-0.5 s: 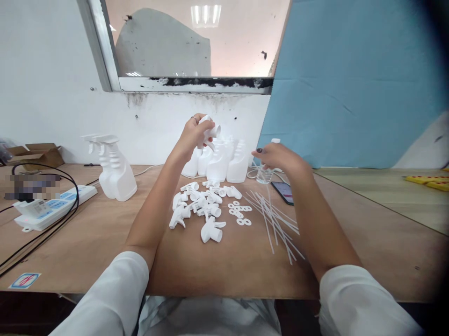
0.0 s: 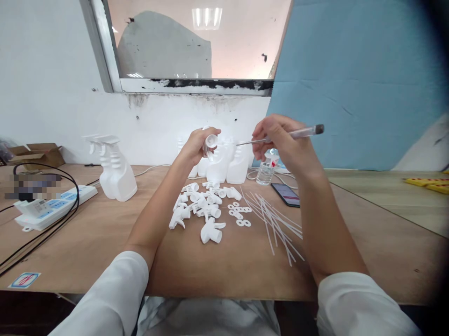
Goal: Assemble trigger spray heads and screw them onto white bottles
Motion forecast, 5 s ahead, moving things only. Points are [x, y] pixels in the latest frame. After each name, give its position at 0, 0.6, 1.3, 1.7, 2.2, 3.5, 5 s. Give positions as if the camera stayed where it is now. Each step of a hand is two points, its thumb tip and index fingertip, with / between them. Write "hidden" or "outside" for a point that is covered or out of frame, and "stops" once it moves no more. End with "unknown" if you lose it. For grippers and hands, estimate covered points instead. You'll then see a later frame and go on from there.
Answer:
clear-handled screwdriver: [291, 135] [253, 151] [251, 157] [256, 152] [261, 149] [253, 162] [253, 162]
white trigger spray head: [210, 143] [217, 146] [218, 145] [218, 146] [217, 146] [210, 181] [211, 187]
white plastic bottle: [123, 182] [123, 182] [123, 182] [123, 182] [123, 182] [123, 182] [129, 174]
white trigger spray head: [108, 143] [108, 143] [108, 143] [108, 143] [108, 143] [108, 143] [120, 138]
left hand: [221, 132]/[214, 137] [227, 140]/[219, 144] [225, 140]/[221, 143] [226, 138]/[220, 142] [229, 134]/[221, 142] [215, 180]/[209, 175] [123, 136]/[117, 129]
right hand: [263, 119]/[258, 137] [232, 153]/[237, 154] [231, 156]/[234, 162] [233, 151]/[237, 157] [237, 146]/[247, 152] [235, 175]/[237, 181] [236, 177]/[237, 180]

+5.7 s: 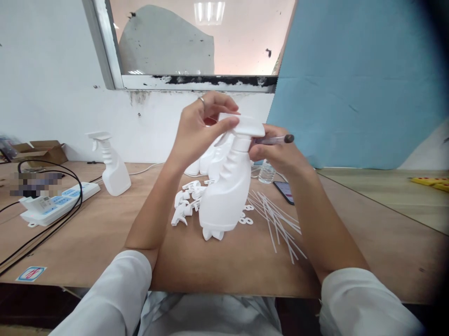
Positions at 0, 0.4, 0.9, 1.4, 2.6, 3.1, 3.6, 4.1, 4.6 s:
clear-handled screwdriver: [274, 141] [298, 129] [291, 141] [257, 145] [259, 169] [303, 153] [303, 154] [299, 155] [268, 154]
white plastic bottle: [226, 194] [222, 163] [217, 170] [202, 171] [191, 176] [184, 166] [190, 164] [200, 166] [199, 165]
white trigger spray head: [242, 127] [279, 99] [273, 107] [237, 141] [243, 159] [284, 137] [281, 143] [277, 147] [258, 142]
thin white dip tube: hidden hidden hidden hidden hidden [232, 139] [245, 157] [245, 160] hidden
left hand: [239, 116]/[229, 112] [245, 148]/[236, 122] [230, 170]/[222, 160] [216, 171]/[209, 162] [200, 168]/[206, 172] [191, 160]/[191, 155] [195, 155]/[192, 151] [201, 158]/[197, 155] [210, 131]/[208, 134]
right hand: [240, 148]/[243, 144] [261, 115]/[271, 126] [256, 139]/[257, 126] [231, 152]/[237, 136] [231, 174]/[227, 154] [262, 152]/[269, 130] [263, 157]/[267, 139] [264, 159]/[263, 143] [248, 154]/[246, 140]

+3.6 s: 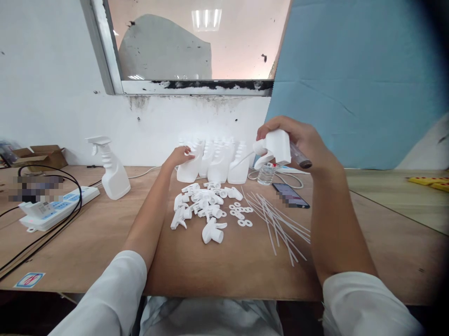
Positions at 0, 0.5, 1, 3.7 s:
clear-handled screwdriver: [298, 157] [294, 158] [265, 157] hidden
white plastic bottle: [189, 167] [199, 168] stops
white trigger spray head: [276, 147] [272, 150] [253, 146] [193, 123]
thin white dip tube: [242, 160] [243, 163] hidden [224, 148]
left hand: [194, 158]/[191, 154] [200, 161]/[196, 157] [208, 135]/[206, 138] [206, 122]/[198, 123]
right hand: [260, 160]/[263, 142] [261, 162]/[259, 146] [245, 157]/[243, 143] unknown

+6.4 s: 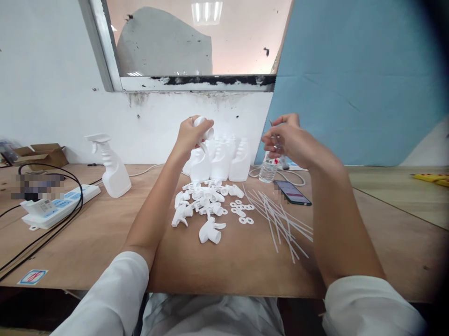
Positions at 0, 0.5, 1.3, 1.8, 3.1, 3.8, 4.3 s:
clear-handled screwdriver: [276, 141] [264, 135] [247, 147] [252, 145] [255, 145] [251, 147] [250, 149]
white trigger spray head: [204, 128] [209, 144] [214, 146] [213, 145] hidden [213, 143] [214, 143]
left hand: [213, 122]/[206, 128] [215, 138]/[217, 131] [218, 141]/[219, 136] [219, 138]/[217, 137] unknown
right hand: [264, 134]/[277, 124] [257, 121]/[254, 117] [230, 149]/[234, 149] [230, 147]/[238, 150] [232, 144]/[236, 148] [230, 145]/[235, 149] [229, 149]/[231, 149]

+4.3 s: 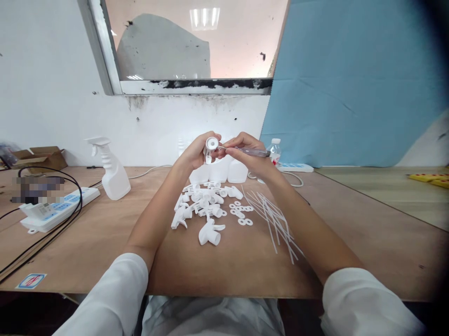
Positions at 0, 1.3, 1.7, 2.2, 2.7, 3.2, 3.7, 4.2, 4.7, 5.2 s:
clear-handled screwdriver: [247, 151] [251, 156] [251, 156] [251, 155] [252, 155] [254, 149] [280, 134] [285, 130] [304, 122] [299, 124]
white trigger spray head: [211, 147] [192, 187] [186, 192] stops
white plastic bottle: [116, 180] [116, 180] [116, 180] [116, 180] [137, 166] [155, 153] [182, 136] [198, 135] [208, 125] [212, 124]
white trigger spray head: [98, 144] [98, 144] [98, 144] [98, 144] [120, 126] [142, 108] [247, 143] [262, 139] [280, 133] [278, 133]
white ring washer: [212, 143] [252, 237] stops
left hand: [220, 140]/[217, 144] [203, 191]/[203, 186] [194, 170]/[195, 166] [99, 137]/[67, 132] unknown
right hand: [226, 151]/[229, 151] [232, 159]/[244, 170] [232, 159]/[244, 170] [234, 158]/[247, 168] [233, 159]/[246, 169] [231, 152]/[235, 161] [256, 120]/[239, 147] [252, 129]/[255, 132] [272, 116]/[269, 123] [262, 125]/[272, 127]

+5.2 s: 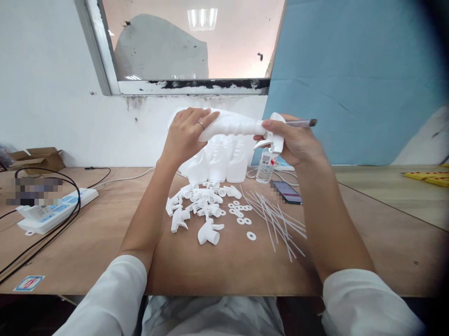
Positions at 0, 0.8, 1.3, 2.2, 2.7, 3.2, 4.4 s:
clear-handled screwdriver: [296, 123] [273, 131] [365, 85] [384, 84] [375, 87] hidden [255, 140]
white plastic bottle: [210, 124] [200, 142] [175, 143] [178, 165] [179, 164] stops
white trigger spray head: [275, 133] [256, 134] [321, 99] [337, 95] [330, 96] hidden [226, 141]
thin white dip tube: hidden hidden [272, 100] [267, 92] [258, 92] hidden [257, 70]
left hand: [206, 134]/[217, 114] [198, 152]/[198, 133] [175, 139]/[176, 134] [173, 170]/[168, 165] [177, 176]/[175, 171] [173, 168]/[169, 164] [231, 155]/[225, 143]
right hand: [260, 125]/[269, 127] [247, 144]/[252, 133] [300, 109]/[324, 106] [308, 106]/[342, 95] [306, 108]/[334, 93] unknown

